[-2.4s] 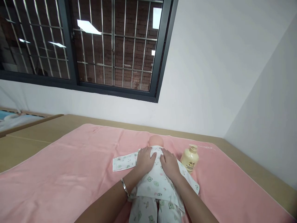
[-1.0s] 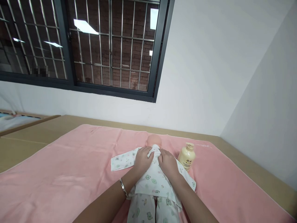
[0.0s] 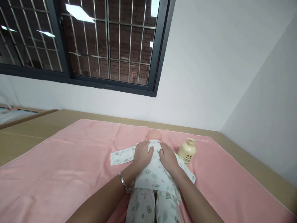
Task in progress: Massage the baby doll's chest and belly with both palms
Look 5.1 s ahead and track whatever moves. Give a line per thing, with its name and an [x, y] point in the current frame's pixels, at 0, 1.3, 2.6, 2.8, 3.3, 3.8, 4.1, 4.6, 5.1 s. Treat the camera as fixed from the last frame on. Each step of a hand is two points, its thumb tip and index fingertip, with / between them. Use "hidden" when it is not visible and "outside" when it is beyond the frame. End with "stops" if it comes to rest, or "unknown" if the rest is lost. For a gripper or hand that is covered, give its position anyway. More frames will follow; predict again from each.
left hand: [151, 147]/[150, 143] [151, 146]/[151, 147] [148, 144]/[149, 139] [148, 144]/[149, 139] [147, 144]/[148, 141] [164, 133]/[175, 136] [169, 133]/[181, 137] [164, 135]/[173, 140] [149, 136]/[157, 139]
right hand: [162, 149]/[160, 144] [162, 149]/[157, 145] [155, 150]/[153, 142] [155, 150]/[154, 140] [154, 150]/[153, 141] [189, 143]/[190, 131] [190, 144]/[186, 137] [193, 141]/[189, 135] [158, 151]/[152, 142]

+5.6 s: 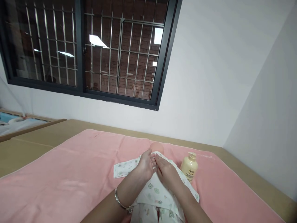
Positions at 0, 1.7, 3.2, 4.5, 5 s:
left hand: [152, 150]/[158, 153] [164, 157]/[169, 154] [174, 168]/[175, 156] [151, 154]/[154, 158] [151, 156]/[154, 154]
right hand: [159, 166]/[154, 155] [165, 161]/[164, 146] [178, 157]/[173, 146] [155, 165]/[152, 155] [159, 161]/[156, 154]

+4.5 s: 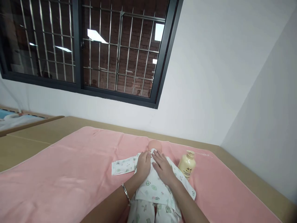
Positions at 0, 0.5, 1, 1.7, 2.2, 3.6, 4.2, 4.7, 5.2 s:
left hand: [149, 152]/[153, 156] [149, 154]/[152, 152] [152, 157]/[153, 153] [151, 158]/[152, 156] [152, 158]/[154, 158] [151, 158]/[153, 154] [153, 158]/[152, 153] [150, 158]/[151, 154] [151, 158]/[152, 155]
right hand: [153, 163]/[151, 153] [157, 159]/[154, 152] [159, 157]/[159, 158] [160, 158]/[160, 161] [159, 159]/[159, 159] [160, 159]/[158, 157] [160, 159]/[158, 153] stops

